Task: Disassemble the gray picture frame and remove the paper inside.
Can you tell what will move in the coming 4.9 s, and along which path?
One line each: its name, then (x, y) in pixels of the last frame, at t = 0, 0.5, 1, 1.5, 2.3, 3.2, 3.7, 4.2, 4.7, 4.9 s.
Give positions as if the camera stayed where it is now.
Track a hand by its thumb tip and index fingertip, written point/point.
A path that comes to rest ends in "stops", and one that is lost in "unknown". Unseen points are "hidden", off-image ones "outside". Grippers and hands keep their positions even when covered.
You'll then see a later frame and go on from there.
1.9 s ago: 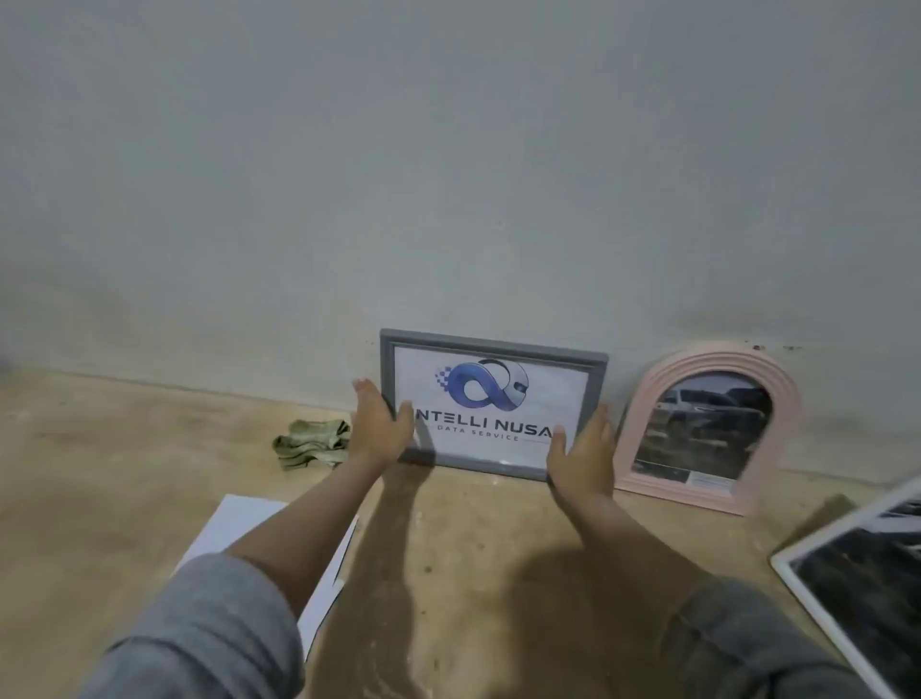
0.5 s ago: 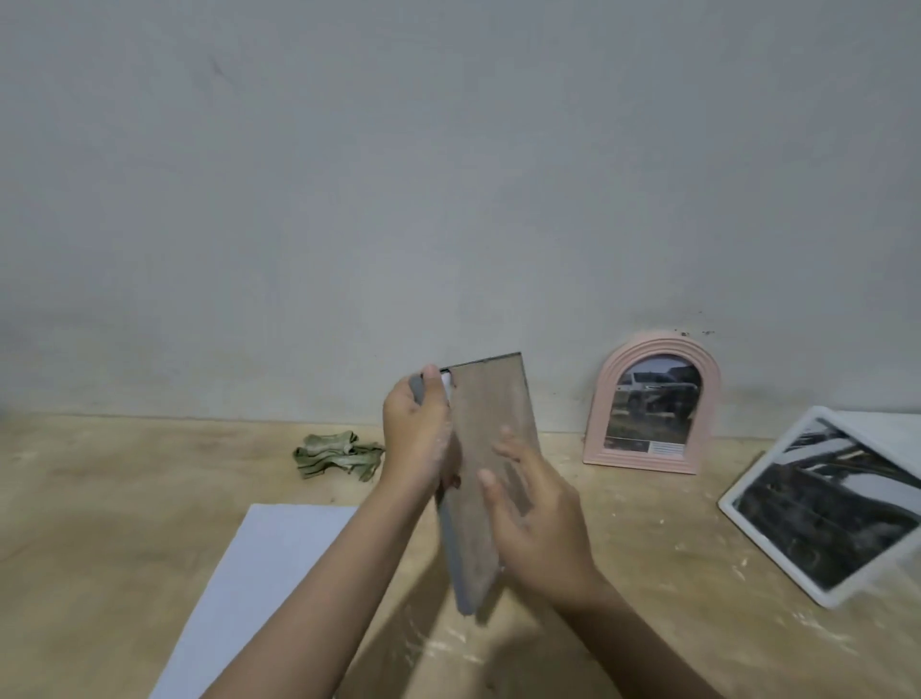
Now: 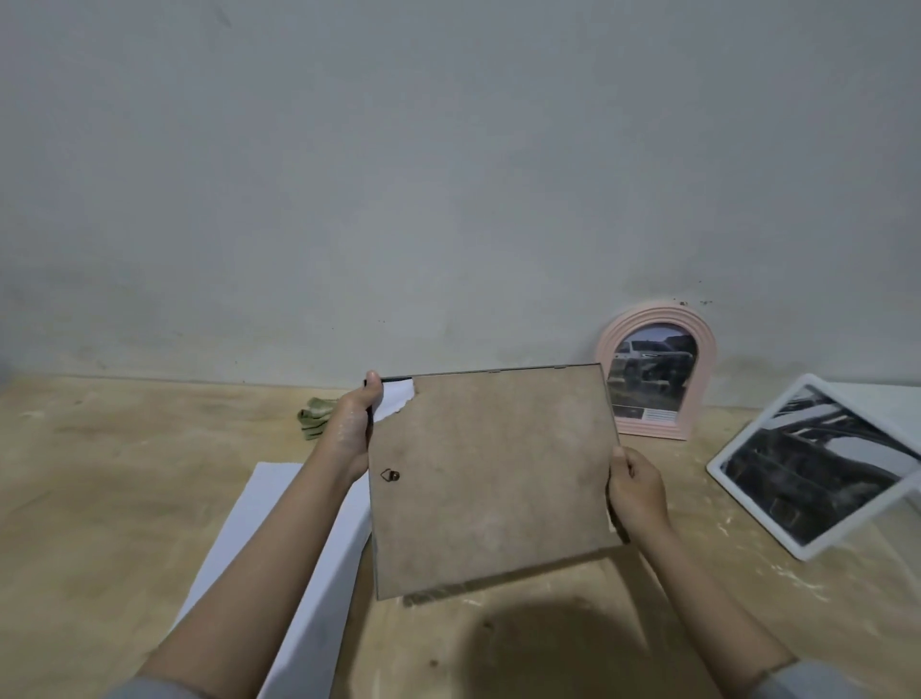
gray picture frame: (492, 476) (521, 535) (525, 546) (519, 554) stops
brown backing board: (495, 476) (523, 539) (524, 553) (539, 556) (531, 556) (525, 552) (507, 528) (716, 615) (765, 635) (764, 636)
paper with white logo print: (394, 396) (438, 468) (447, 477) (515, 573) stops
left hand: (380, 365)/(390, 394) (468, 520)/(436, 506) (488, 557)/(441, 498) (489, 623)/(410, 526) (482, 626)/(413, 528) (479, 619)/(411, 541) (443, 539)/(401, 506) (688, 612)/(660, 576) (779, 680)/(680, 592) (770, 677)/(680, 592)
right hand: (619, 453)/(597, 467) (609, 533)/(615, 527) (574, 567)/(604, 515) (435, 531)/(445, 477) (433, 530)/(448, 489) (603, 555)/(628, 542) (591, 533)/(615, 518) (816, 643)/(848, 628) (869, 693)/(914, 655) (866, 698)/(902, 650)

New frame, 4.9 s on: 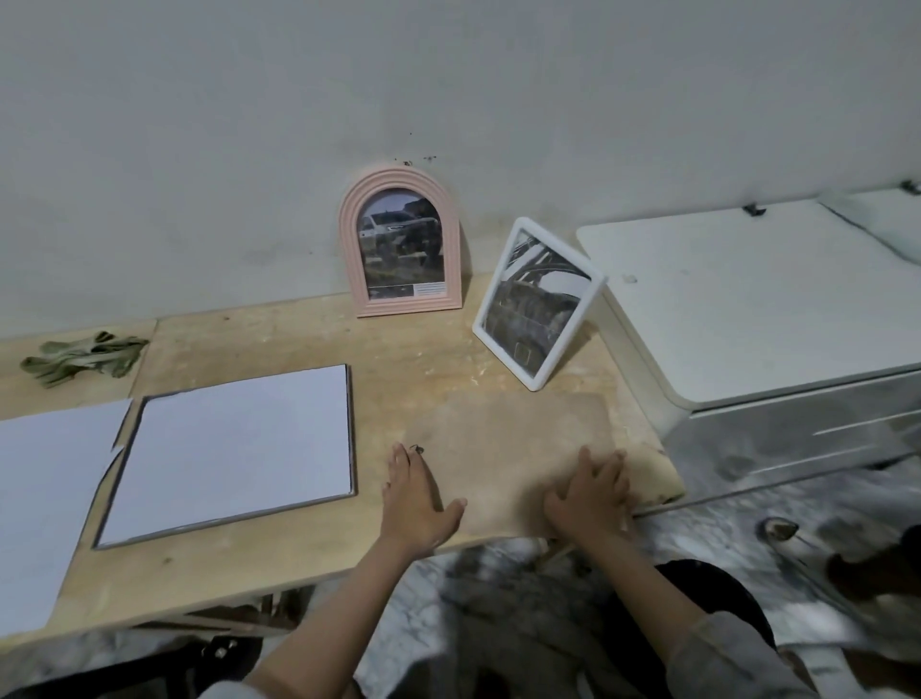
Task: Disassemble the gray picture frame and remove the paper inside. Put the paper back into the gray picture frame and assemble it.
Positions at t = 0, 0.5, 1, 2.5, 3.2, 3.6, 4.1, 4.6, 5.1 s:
brown backing board: (511, 461) (416, 442) stops
paper with white logo print: (235, 453) (235, 453) (234, 447) outside outside outside stops
paper with dark logo print: (40, 507) (40, 507) (40, 507) (40, 507) (40, 507) (40, 507) outside (4, 522) outside
left hand: (466, 492)/(410, 445) (280, 444)/(251, 427) (203, 448)/(157, 411) outside outside outside outside outside outside
right hand: (549, 487)/(586, 444) (383, 433)/(398, 394) (296, 425)/(328, 373) outside outside outside (41, 462)/(64, 420) (46, 459)/(62, 419) (21, 465)/(56, 399)

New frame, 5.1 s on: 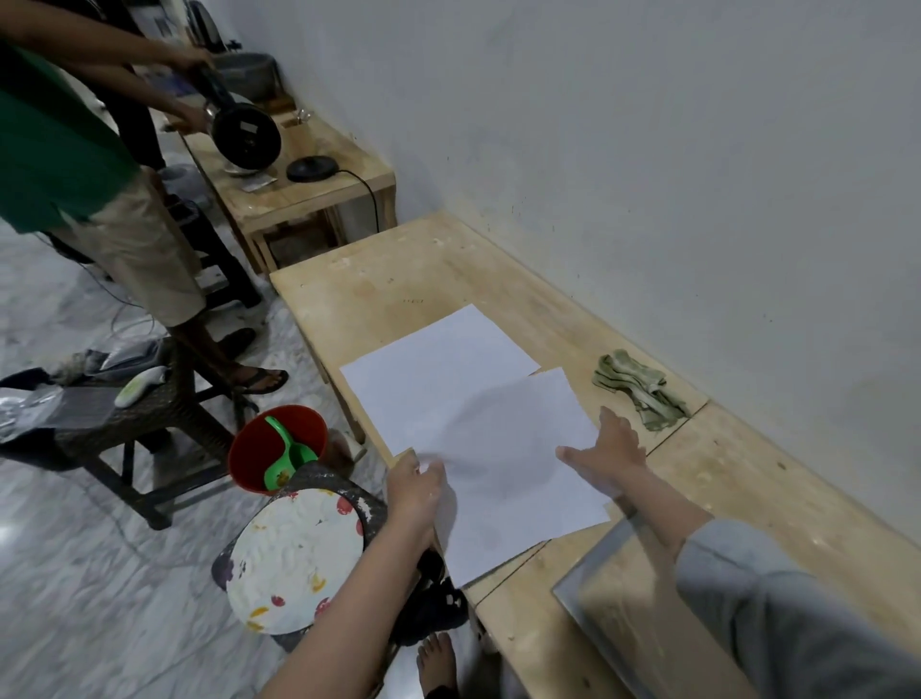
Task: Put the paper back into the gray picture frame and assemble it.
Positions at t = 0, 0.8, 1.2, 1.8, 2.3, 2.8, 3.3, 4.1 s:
paper with dark logo print: (507, 473) (653, 533) (711, 640) (712, 663) (713, 646) stops
left hand: (436, 464)/(424, 466) (552, 472)/(549, 468) (666, 549)/(645, 504) (663, 601)/(675, 520) (747, 691)/(736, 610) outside outside outside
right hand: (556, 448)/(604, 410) (838, 598)/(830, 570) outside outside outside outside outside outside

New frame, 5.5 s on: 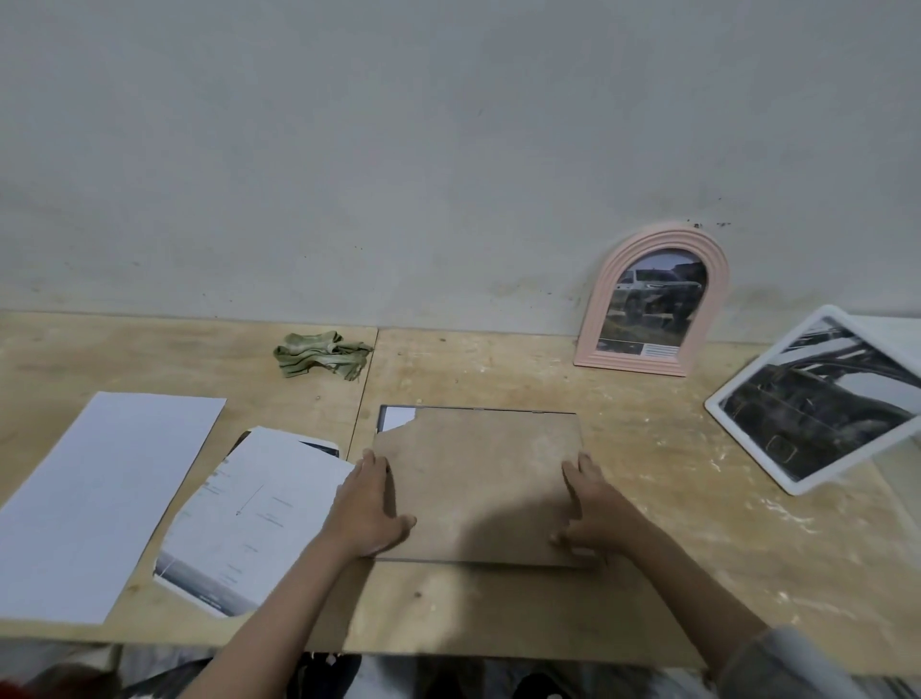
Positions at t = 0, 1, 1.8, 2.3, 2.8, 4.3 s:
gray picture frame: (479, 483) (479, 483) (479, 483) (479, 483) (479, 483) (506, 326)
paper with dark logo print: (397, 418) (397, 418) (397, 418) (397, 418) (397, 418) (495, 324)
left hand: (417, 515)/(381, 455) (393, 534)/(399, 435) (379, 528)/(400, 427) (478, 508)/(427, 423) (476, 504)/(428, 428) (578, 401)/(568, 311)
right hand: (550, 534)/(567, 454) (567, 537)/(540, 445) (569, 514)/(549, 425) (508, 485)/(555, 431) (516, 481)/(549, 458) (587, 307)/(587, 316)

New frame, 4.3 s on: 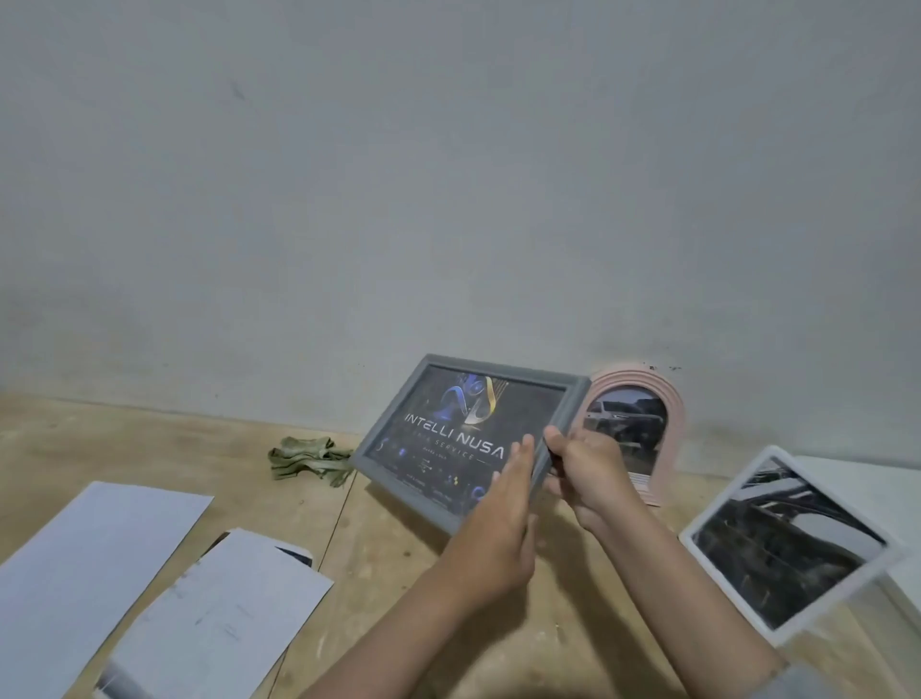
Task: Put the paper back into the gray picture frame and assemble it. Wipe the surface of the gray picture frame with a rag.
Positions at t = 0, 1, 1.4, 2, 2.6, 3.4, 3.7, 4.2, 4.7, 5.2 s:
gray picture frame: (472, 444) (284, 552) (153, 555) (150, 523) (184, 456) (190, 446) (187, 445) (225, 435) (195, 431) (227, 416)
paper with dark logo print: (469, 441) (291, 557) (166, 565) (166, 535) (204, 467) (213, 456) (212, 455) (250, 444) (220, 440) (252, 425)
green rag: (309, 460) (309, 460) (309, 457) (259, 415) (318, 519) (313, 459) (324, 488) (260, 401) (277, 488) (272, 433)
left hand: (531, 518)/(523, 435) (139, 559)/(160, 567) outside outside (36, 450)/(53, 461) (38, 437)/(57, 449) (36, 436)/(53, 446) (70, 423)/(85, 435) (40, 420)/(58, 432) (74, 400)/(91, 412)
right hand: (543, 433)/(542, 440) (393, 483)/(382, 493) (302, 463)/(307, 434) (280, 415)/(251, 390) (337, 500)/(299, 492) (338, 463)/(291, 435) (317, 467)/(293, 477) (284, 412)/(235, 382) (281, 461)/(248, 462) (286, 438)/(242, 410)

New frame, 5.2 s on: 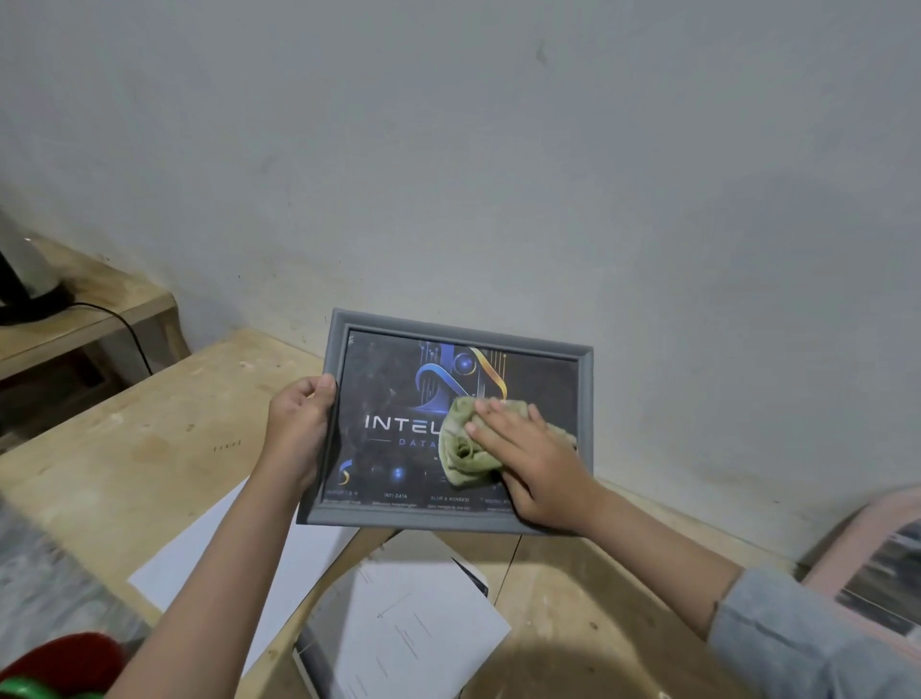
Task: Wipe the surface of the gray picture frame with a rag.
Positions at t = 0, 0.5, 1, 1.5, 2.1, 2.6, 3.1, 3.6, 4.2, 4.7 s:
gray picture frame: (453, 422) (450, 421) (487, 435) (477, 430) (492, 427) (501, 446) (521, 447) (505, 435) (495, 426) (466, 427)
paper with dark logo print: (453, 422) (450, 421) (487, 435) (477, 430) (492, 427) (501, 446) (521, 447) (505, 435) (495, 426) (466, 427)
green rag: (476, 441) (468, 481) (463, 419) (466, 523) (460, 457) (446, 398) (433, 408) (414, 541) (414, 464) (437, 414)
left hand: (330, 376)/(343, 393) (337, 375)/(349, 392) (371, 377)/(383, 394) (363, 376)/(374, 393) (373, 377)/(383, 396) (384, 390)/(392, 410) (407, 403)/(411, 408) (380, 390)/(389, 407) (372, 383)/(379, 399) (348, 375)/(358, 392)
right hand: (513, 468)/(472, 422) (502, 469)/(471, 461) (511, 437)/(462, 398) (494, 504)/(457, 504) (518, 477)/(456, 441) (508, 417)/(452, 371) (478, 442)/(433, 389) (456, 524)/(406, 522) (461, 479)/(398, 442) (481, 423)/(436, 388)

